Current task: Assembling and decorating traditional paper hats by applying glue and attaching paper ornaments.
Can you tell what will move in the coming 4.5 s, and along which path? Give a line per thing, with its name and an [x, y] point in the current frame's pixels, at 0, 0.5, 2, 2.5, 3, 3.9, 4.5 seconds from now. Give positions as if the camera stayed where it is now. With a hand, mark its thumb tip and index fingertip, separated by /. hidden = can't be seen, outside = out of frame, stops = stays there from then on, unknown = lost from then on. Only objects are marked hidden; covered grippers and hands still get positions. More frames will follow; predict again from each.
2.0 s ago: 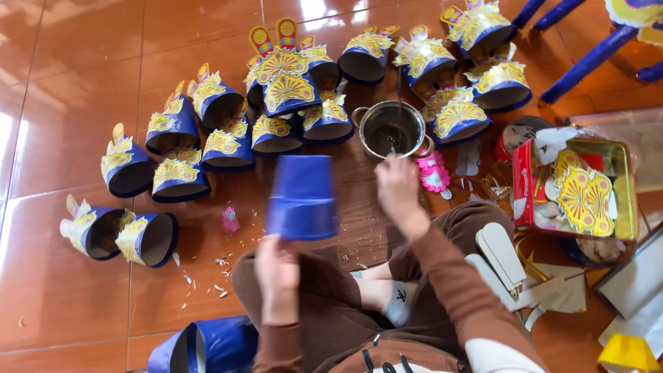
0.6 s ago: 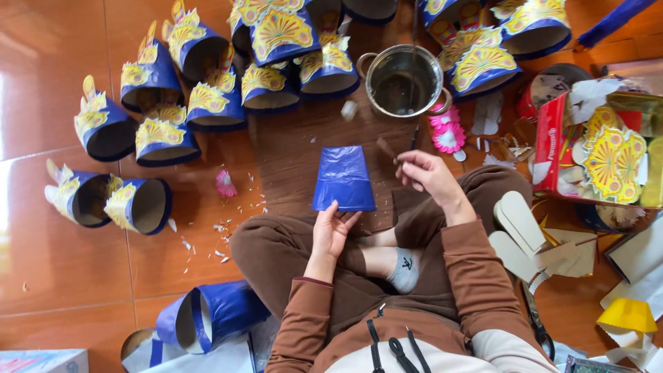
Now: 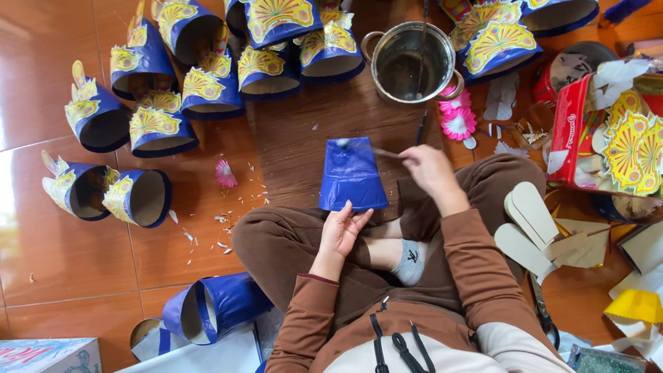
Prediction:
blue paper hat: [351, 174] [352, 175] [355, 188] stops
glue applicator stick: [377, 151] [400, 153] [432, 95] stops
stack of oblong paper ornaments: [530, 214] [530, 214] hidden [543, 214] [545, 239] [573, 241] [610, 162]
left hand: [350, 200]/[350, 193] [347, 201]/[349, 196] [382, 231]/[386, 220] [397, 240]/[402, 232] [395, 236]/[402, 231] [414, 251]/[421, 255] [422, 256]/[426, 235]
right hand: [405, 161]/[400, 156] [437, 158]/[433, 155] [587, 169]/[592, 167] [556, 247]/[561, 197] [561, 261]/[558, 238] [560, 257]/[586, 239] [637, 167]/[598, 165]

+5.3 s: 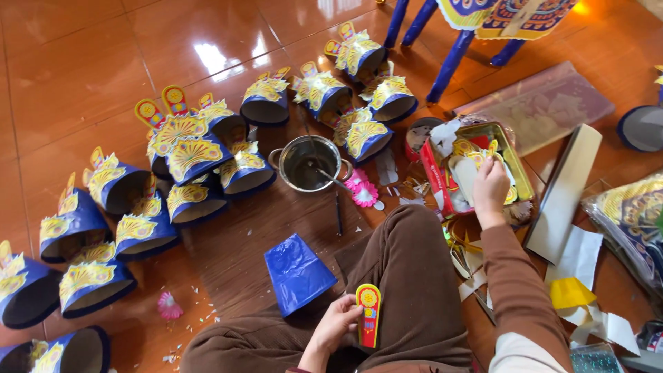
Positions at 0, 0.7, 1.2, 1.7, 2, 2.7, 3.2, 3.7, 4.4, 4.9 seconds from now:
stack of oblong paper ornaments: [468, 178] [355, 285] [361, 287] [473, 166] [469, 158] stops
red and yellow oblong ornament: [368, 314] [356, 307] [351, 320] [353, 298] [349, 294] [322, 296] [262, 247] [263, 247] [265, 246] [269, 245]
red and yellow oblong ornament: hidden hidden [370, 314] [368, 306] [360, 299] [358, 248] [287, 232] stops
left hand: [364, 308]/[364, 304] [353, 300]/[359, 287] [349, 300]/[356, 296] [349, 301]/[353, 289] [353, 308]/[344, 283] [314, 304]/[315, 300] [263, 245]/[258, 246] [265, 243]/[260, 244] [274, 249]/[259, 246] [260, 253]/[251, 252]
right hand: [490, 157]/[485, 165] [354, 302]/[347, 289] [358, 293]/[349, 289] [449, 195]/[463, 159] [369, 321]/[363, 298] [356, 256]/[360, 261] [283, 234]/[285, 233] [286, 237]/[287, 233] [285, 235]/[287, 227] [453, 181]/[448, 186]

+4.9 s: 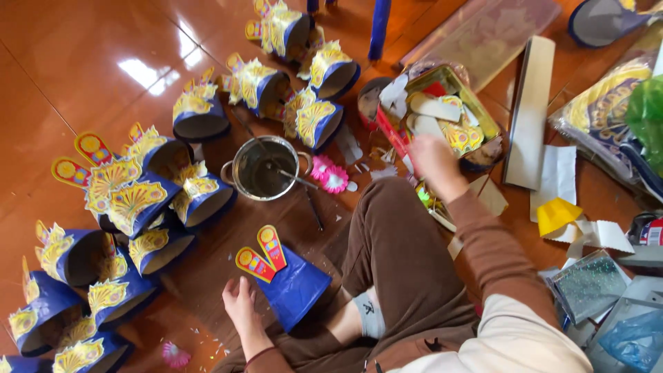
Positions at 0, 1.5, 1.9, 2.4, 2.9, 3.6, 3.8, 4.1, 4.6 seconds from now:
glue applicator stick: [295, 177] [295, 177] [295, 177] [295, 177] [295, 177] [270, 208] [264, 240] [255, 260] [271, 263]
yellow fan-shaped paper ornament: hidden [454, 128] [450, 129] [386, 157] [233, 280] [227, 282] [226, 282] [225, 283] [220, 286]
left hand: [241, 278]/[233, 279] [234, 286]/[235, 279] [238, 285]/[240, 279] [253, 285]/[265, 276] [226, 285]/[228, 274] [224, 290]/[214, 277] [223, 290]/[210, 279] [223, 292]/[209, 281] [217, 296]/[202, 286]
right hand: [412, 144]/[409, 150] [441, 146]/[446, 142] [445, 133]/[453, 131] [397, 174]/[384, 164] [264, 241]/[259, 242] [280, 229]/[273, 226] [280, 257]/[273, 252] [274, 272]/[265, 270] [284, 275]/[271, 273]

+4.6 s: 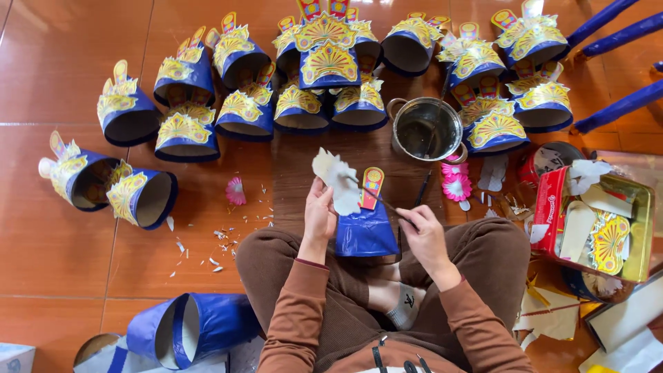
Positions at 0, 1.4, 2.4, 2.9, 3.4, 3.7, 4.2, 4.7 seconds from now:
glue applicator stick: [381, 201] [444, 152] stops
yellow fan-shaped paper ornament: [338, 181] [367, 199] [357, 206] [359, 207] [359, 203] [357, 203] [368, 205] [366, 204]
left hand: [330, 186]/[325, 168] [365, 215]/[361, 199] [345, 211]/[334, 212] [348, 212]/[333, 212] [350, 211]/[358, 195] [339, 221]/[358, 215] [338, 228]/[362, 215] [337, 225]/[355, 216]
right hand: [401, 220]/[396, 210] [383, 199]/[387, 194] [374, 200]/[378, 188] [375, 202]/[380, 188] [372, 206]/[366, 195] [369, 212]/[365, 199] [416, 198]/[414, 189] [586, 243]/[607, 239]

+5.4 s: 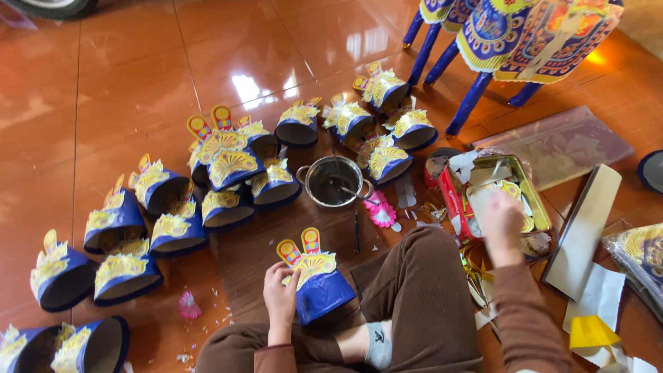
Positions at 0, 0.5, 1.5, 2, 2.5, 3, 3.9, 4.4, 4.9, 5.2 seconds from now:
glue applicator stick: [355, 195] [355, 195] [346, 196] [333, 222] [300, 268] [301, 269] [279, 257] [346, 204] stops
yellow fan-shaped paper ornament: [311, 267] [291, 268] stops
yellow fan-shaped paper ornament: [489, 202] [274, 269] [284, 272] [284, 272] [276, 273] [249, 268] [262, 266] [303, 309] [309, 293] [310, 295]
left hand: [298, 271]/[294, 276] [278, 275]/[269, 269] [277, 274]/[277, 268] [280, 274]/[276, 264] [278, 275]/[267, 260] [252, 276]/[253, 271] [262, 276]/[251, 266] [310, 305]/[317, 285] [333, 330]/[340, 319] [302, 306]/[314, 309]
right hand: [495, 197]/[486, 211] [289, 270]/[294, 252] [364, 211]/[359, 202] [349, 239]/[342, 237] [328, 271]/[319, 270] [324, 276]/[315, 270] [313, 257]/[306, 254] [324, 270]/[304, 254] [334, 286]/[336, 285] [339, 286]/[340, 285]

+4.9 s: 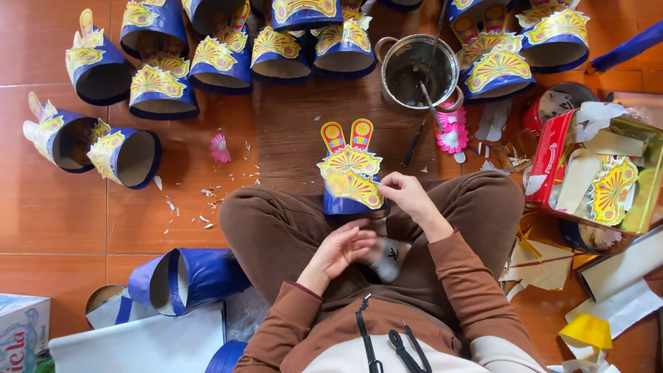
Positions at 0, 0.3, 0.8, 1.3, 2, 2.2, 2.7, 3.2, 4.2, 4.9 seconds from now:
blue paper hat: [351, 184] [353, 186] [354, 185] [355, 178] [355, 176] [354, 171] [273, 123] outside [236, 4] [236, 4]
yellow fan-shaped paper ornament: [353, 189] [352, 191] [352, 193] [354, 188] [358, 190] [360, 185] [226, 13] stops
left hand: [358, 229]/[367, 221] [336, 195]/[345, 201] [334, 184]/[340, 188] [334, 184]/[339, 182] [326, 182]/[333, 180] [330, 189]/[333, 189] [266, 161]/[265, 154] [211, 40]/[211, 39] [235, 70]/[238, 68] [188, 279]/[180, 274]
right hand: [376, 189]/[378, 189] [381, 191]/[382, 191] [380, 195]/[381, 194] [384, 188]/[394, 171] [383, 186]/[383, 168] [385, 179]/[386, 162] [340, 167]/[350, 139] [342, 181]/[339, 169] [343, 177]/[338, 167] [334, 172]/[339, 173]

